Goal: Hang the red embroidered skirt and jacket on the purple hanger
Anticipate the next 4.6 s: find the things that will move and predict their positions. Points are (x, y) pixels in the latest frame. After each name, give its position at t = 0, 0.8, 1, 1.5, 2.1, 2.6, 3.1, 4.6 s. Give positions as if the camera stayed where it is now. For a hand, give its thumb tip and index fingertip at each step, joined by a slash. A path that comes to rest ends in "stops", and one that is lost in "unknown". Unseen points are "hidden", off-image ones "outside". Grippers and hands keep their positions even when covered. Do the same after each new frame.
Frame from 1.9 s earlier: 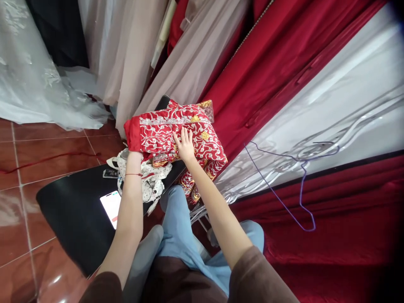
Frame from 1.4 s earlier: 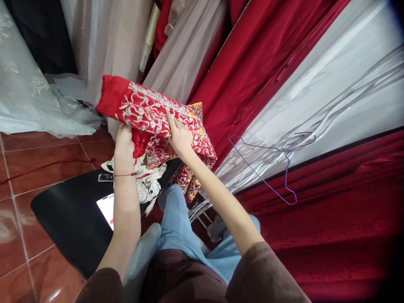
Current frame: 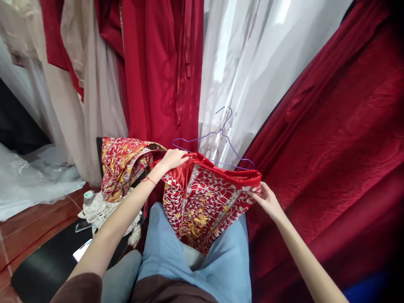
red embroidered skirt: (205, 202) (207, 206) (206, 206) (209, 198) (214, 198) (217, 200) (226, 189) (210, 198)
left hand: (190, 156)/(187, 157) (187, 164)/(188, 162) (185, 166)/(186, 163) (191, 156)/(186, 144) (196, 162)/(199, 158) (197, 165)/(199, 164) (205, 168)/(208, 167) unknown
right hand: (247, 191)/(251, 181) (245, 200)/(247, 203) (248, 197)/(252, 201) (259, 184)/(259, 187) (271, 176)/(272, 180) (270, 169)/(272, 173) (265, 146)/(264, 150) (224, 157)/(223, 159)

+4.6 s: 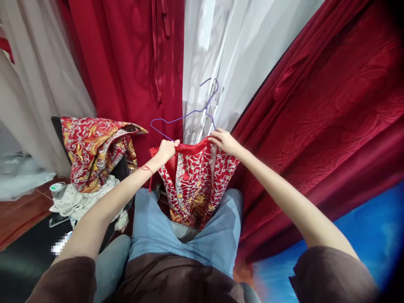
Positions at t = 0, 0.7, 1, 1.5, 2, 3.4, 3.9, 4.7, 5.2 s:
red embroidered skirt: (196, 181) (195, 180) (192, 179) (195, 171) (195, 175) (192, 173) (186, 181) (192, 179) (189, 179)
purple wire hanger: (196, 122) (195, 120) (193, 119) (200, 118) (204, 116) (210, 112) (210, 121) stops
right hand: (210, 138)/(209, 140) (215, 134)/(213, 131) (218, 134)/(215, 132) (225, 136)/(222, 126) (226, 135)/(224, 127) (193, 116)/(190, 118) (194, 169)/(191, 150) (224, 172)/(211, 168) (197, 174)/(194, 177)

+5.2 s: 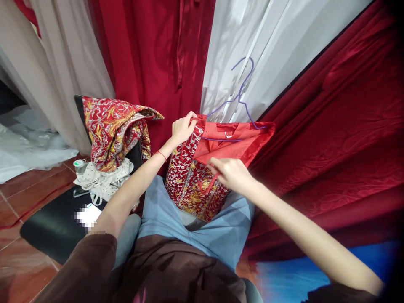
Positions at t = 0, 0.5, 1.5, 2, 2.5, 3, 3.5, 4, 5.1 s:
red embroidered skirt: (203, 171) (200, 172) (205, 169) (204, 170) (205, 170) (206, 168) (210, 167) (208, 162) (202, 163)
purple wire hanger: (234, 109) (235, 104) (237, 99) (234, 108) (234, 108) (234, 106) (235, 103) (232, 102) (235, 99)
left hand: (194, 118)/(196, 118) (195, 120)/(195, 119) (207, 98)/(206, 96) (207, 117)/(206, 115) (208, 117)/(206, 117) (210, 123)/(206, 116) (207, 121)/(204, 115) (201, 116)/(200, 116) (206, 125)/(202, 119)
right hand: (214, 167)/(210, 169) (190, 86)/(198, 88) (217, 117)/(211, 113) (227, 167)/(218, 160) (226, 138)/(221, 138) (214, 123)/(213, 124) (268, 129)/(268, 129) (250, 120)/(251, 116) (197, 76)/(194, 84)

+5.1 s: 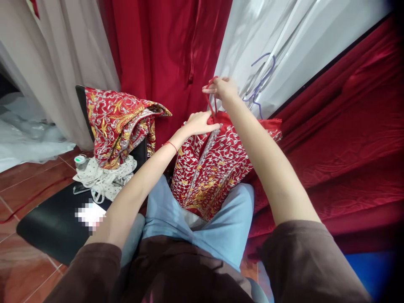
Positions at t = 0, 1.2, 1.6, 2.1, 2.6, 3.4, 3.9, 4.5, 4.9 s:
red embroidered skirt: (211, 164) (222, 156) (222, 156) (223, 154) (223, 152) (212, 158) (214, 158) (217, 155) (226, 155)
left hand: (219, 125)/(213, 118) (221, 117)/(219, 117) (221, 110)/(219, 112) (197, 168)/(199, 168) (197, 170)/(198, 171) (202, 172)/(200, 175) (201, 172)/(199, 177) (200, 171)/(200, 176) (215, 163)/(216, 167)
right hand: (212, 72)/(208, 81) (199, 160)/(199, 163) (198, 164)/(200, 170) (201, 168)/(200, 172) (200, 168)/(197, 169) (213, 124)/(211, 129) (207, 113)/(213, 116) (218, 164)/(215, 161) (218, 185)/(208, 177)

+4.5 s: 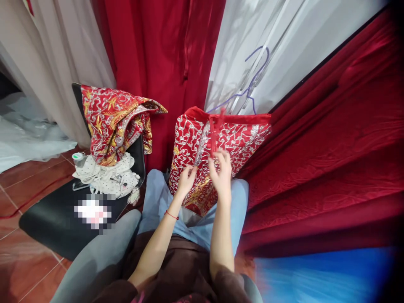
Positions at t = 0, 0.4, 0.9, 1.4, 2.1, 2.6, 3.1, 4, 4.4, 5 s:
red embroidered skirt: (211, 151) (220, 151) (222, 149) (219, 151) (218, 147) (220, 147) (222, 148) (221, 149) (220, 149) (215, 155)
left hand: (196, 167)/(196, 173) (209, 159)/(211, 163) (210, 165)/(214, 165) (208, 171)/(214, 169) (203, 161)/(201, 159) (202, 164)/(200, 165) (206, 167)/(203, 173) (208, 171)/(205, 179) (208, 162)/(205, 171) (180, 122)/(177, 120)
right hand: (211, 159)/(209, 157) (211, 181)/(202, 173) (210, 175)/(209, 167) (203, 176)/(203, 178) (211, 170)/(210, 169) (207, 173)/(205, 171) (208, 162)/(204, 160) (207, 167)/(207, 165) (206, 167)/(202, 166) (244, 134)/(248, 132)

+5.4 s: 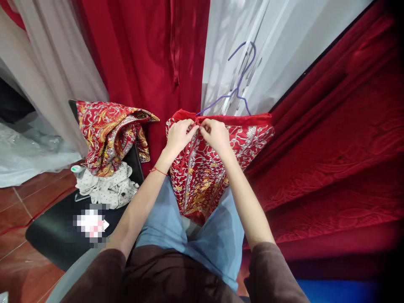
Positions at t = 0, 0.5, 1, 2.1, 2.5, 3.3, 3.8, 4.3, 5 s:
left hand: (198, 125)/(195, 128) (189, 127)/(194, 130) (196, 122)/(198, 124) (184, 117)/(182, 121) (175, 114)/(173, 119) (183, 115)/(183, 112) (174, 98)/(175, 103) (179, 134)/(175, 133) (181, 106)/(180, 110)
right hand: (201, 127)/(200, 130) (213, 119)/(212, 125) (210, 124)/(204, 125) (216, 125)/(214, 125) (220, 122)/(217, 121) (265, 128)/(267, 127) (262, 127)/(259, 129) (293, 140)/(257, 142) (289, 133)/(267, 137)

